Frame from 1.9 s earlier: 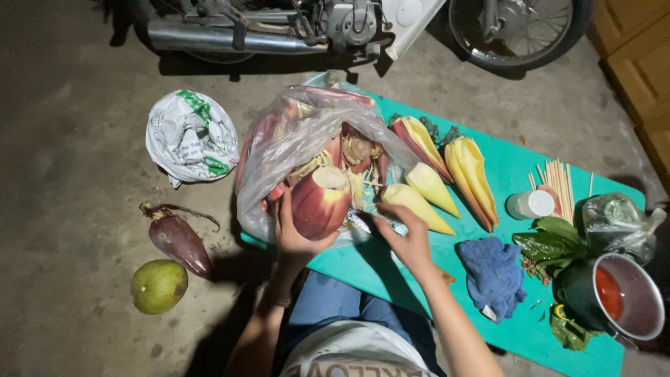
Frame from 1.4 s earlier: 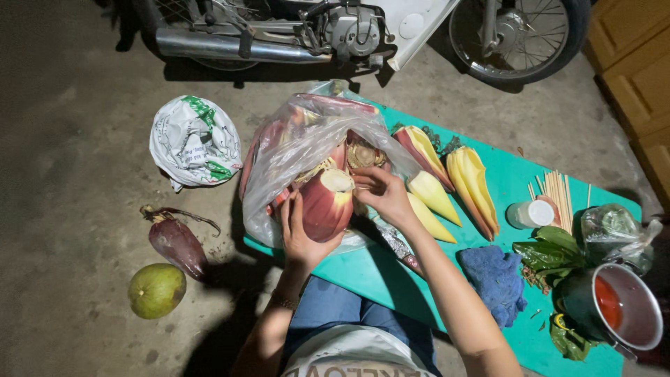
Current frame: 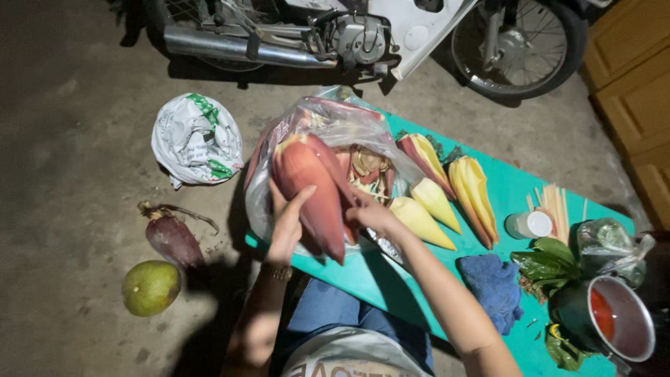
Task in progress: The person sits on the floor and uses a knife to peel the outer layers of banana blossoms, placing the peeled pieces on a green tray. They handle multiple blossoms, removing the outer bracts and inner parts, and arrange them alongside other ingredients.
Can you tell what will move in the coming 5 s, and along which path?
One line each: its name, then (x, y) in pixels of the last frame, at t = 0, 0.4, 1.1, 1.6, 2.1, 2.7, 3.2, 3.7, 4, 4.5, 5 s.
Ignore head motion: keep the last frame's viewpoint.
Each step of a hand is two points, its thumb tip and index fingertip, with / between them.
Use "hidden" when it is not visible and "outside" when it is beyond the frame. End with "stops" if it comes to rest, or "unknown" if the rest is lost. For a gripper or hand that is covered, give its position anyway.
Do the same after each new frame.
large banana blossom with cut base: (312, 192) (329, 217) (274, 221) (286, 219) (316, 195) (325, 196) (328, 207) (326, 202) (328, 194) (336, 185) (338, 192)
dark red outer bract: (341, 180) (374, 179) (345, 181) (315, 155) (350, 239) stops
left hand: (311, 194)/(281, 168) (307, 199)/(322, 195) (281, 197)/(297, 185) (278, 207)/(285, 190) (331, 192)/(286, 158) (346, 219)/(301, 162) (329, 235)/(314, 177) (303, 253)/(293, 207) (310, 229)/(309, 204) (334, 215)/(332, 210) (328, 186)/(317, 149)
right hand: (348, 219)/(337, 191) (397, 199)/(385, 190) (350, 193)/(343, 196) (299, 182)/(308, 187) (332, 247)/(344, 202) (317, 255)/(327, 225) (335, 227)/(350, 198) (338, 224)/(349, 204) (321, 246)/(324, 227) (339, 218)/(332, 220) (329, 239)/(347, 213)

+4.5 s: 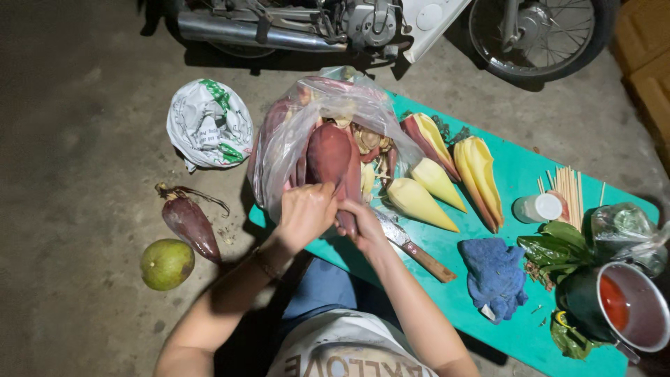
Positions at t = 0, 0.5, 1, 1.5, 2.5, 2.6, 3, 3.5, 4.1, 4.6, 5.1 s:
large banana blossom with cut base: (333, 168) (336, 176) (339, 176) (356, 191) (349, 201) (349, 197) (350, 204) (349, 190) (348, 200) (334, 177) (329, 201)
long red boat-shaped bract: hidden (313, 180) (309, 153) (308, 188) (313, 148) (311, 128) (311, 131) (310, 140) (318, 156) (375, 184) (471, 233)
left hand: (329, 198)/(327, 192) (325, 169)/(314, 132) (302, 163)/(296, 155) (300, 185)/(289, 158) (310, 148)/(330, 120) (306, 135)/(329, 109) (293, 139)/(314, 105) (310, 156)/(313, 142) (327, 174)/(332, 157) (359, 197)/(352, 177) (342, 198)/(309, 172)
right hand: (335, 201)/(331, 203) (327, 222)/(347, 198) (332, 218)/(342, 203) (367, 228)/(357, 226) (351, 244)/(360, 221) (351, 245)/(361, 223) (352, 251)/(363, 226) (346, 233)/(375, 203) (343, 231)/(371, 204) (374, 215)/(382, 197) (474, 254)/(479, 249)

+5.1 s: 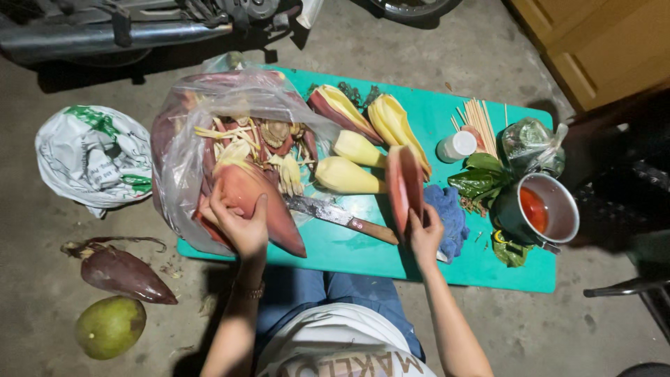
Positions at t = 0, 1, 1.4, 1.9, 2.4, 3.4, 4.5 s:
wooden-handled knife: (343, 218) (337, 226) (336, 241) (265, 210) (245, 190) (299, 190) (286, 187)
large banana blossom with cut base: (254, 204) (262, 201) (232, 208) (190, 220) (171, 259) (239, 191) (239, 194)
long red boat-shaped bract: (405, 192) (417, 215) stops
left hand: (267, 198)/(220, 181) (296, 202)/(217, 186) (246, 211)/(188, 171) (157, 220)/(183, 196) (143, 268)/(165, 224) (257, 212)/(233, 153) (263, 195)/(228, 169)
right hand: (412, 211)/(416, 204) (363, 244)/(361, 220) (363, 254)/(358, 240) (299, 224)/(298, 212) (250, 189)/(254, 181) (320, 219)/(326, 205) (311, 207)/(309, 197)

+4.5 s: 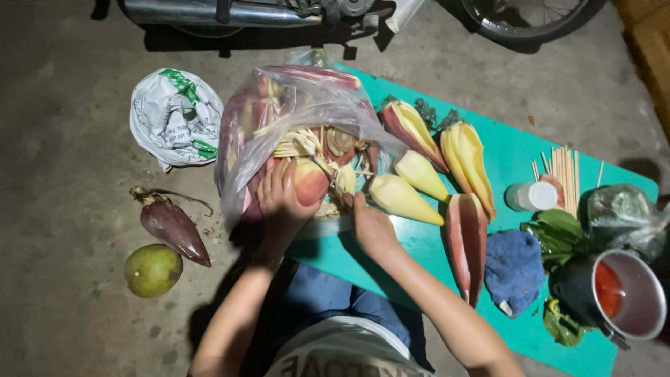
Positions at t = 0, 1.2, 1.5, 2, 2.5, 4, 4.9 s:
wooden-handled knife: (343, 192) (347, 208) (340, 182) (332, 198) (345, 193) (344, 178) (344, 178)
large banana blossom with cut base: (295, 186) (286, 188) (288, 194) (289, 204) (303, 210) (314, 213) (319, 195)
left hand: (317, 193)/(292, 161) (312, 208)/(291, 164) (309, 212)/(287, 185) (308, 222)/(278, 189) (312, 236)/(306, 211) (317, 249)/(303, 187) (335, 211)/(290, 182)
right hand: (359, 214)/(360, 204) (361, 224)/(351, 230) (347, 206)/(349, 207) (341, 220)/(342, 211) (340, 219)/(344, 218) (346, 216)/(349, 200) (356, 181)/(351, 167)

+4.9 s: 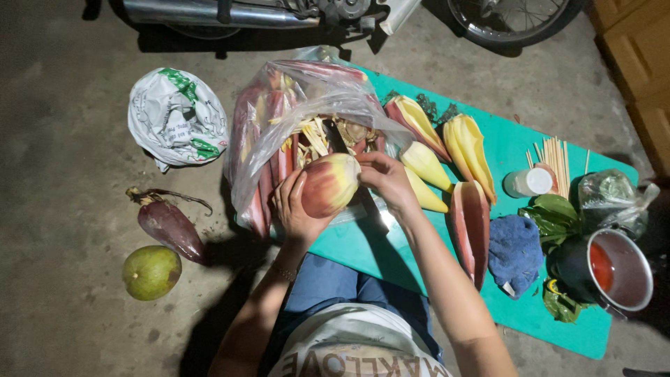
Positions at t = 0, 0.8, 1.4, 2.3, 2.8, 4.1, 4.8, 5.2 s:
large banana blossom with cut base: (327, 186) (310, 157) (304, 151) (268, 137) (270, 142) (314, 166) (309, 172) (307, 168)
yellow and pink bract: hidden hidden (336, 130) (340, 84) (331, 86) (472, 222) (477, 215) (475, 225)
left hand: (342, 202)/(302, 172) (332, 186)/(283, 145) (306, 169)/(288, 137) (277, 162)/(265, 126) (282, 165)/(262, 131) (316, 195)/(299, 150) (309, 203)/(298, 157) (319, 202)/(287, 147)
right hand: (362, 174)/(357, 161) (335, 172)/(335, 124) (346, 162)/(344, 112) (331, 103)/(347, 84) (329, 93)/(341, 74) (481, 227)/(488, 221) (479, 222)/(496, 219) (388, 229)/(400, 210)

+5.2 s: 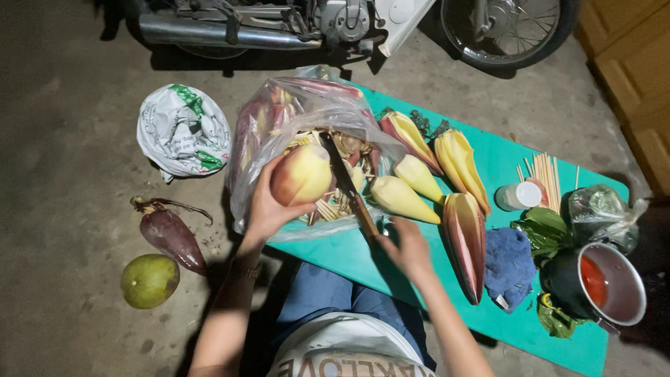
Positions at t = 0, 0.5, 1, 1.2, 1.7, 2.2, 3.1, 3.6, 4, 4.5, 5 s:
wooden-handled knife: (348, 187) (342, 184) (365, 215) (365, 215) (365, 215) (350, 189) (342, 190) (333, 174) (336, 165) (357, 190) (357, 190)
large banana blossom with cut base: (301, 176) (299, 175) (300, 190) (301, 187) (302, 190) (294, 180) (300, 174) (307, 173) (300, 169) (307, 176) (309, 178)
left hand: (313, 208)/(282, 157) (311, 204)/(281, 156) (286, 215)/(283, 156) (286, 209)/(289, 153) (295, 221)/(290, 159) (304, 199)/(290, 154) (317, 194)/(291, 148) (327, 191)/(304, 148) (312, 190)/(289, 143) (302, 200)/(300, 145) (304, 201)/(304, 149)
right hand: (381, 236)/(392, 217) (353, 214)/(358, 205) (334, 173)/(328, 154) (330, 170)/(323, 147) (339, 180)/(327, 155) (357, 229)/(369, 215) (365, 228)/(373, 218) (351, 196)/(352, 188) (338, 189)/(342, 188) (345, 174)/(341, 160) (342, 168)/(333, 160)

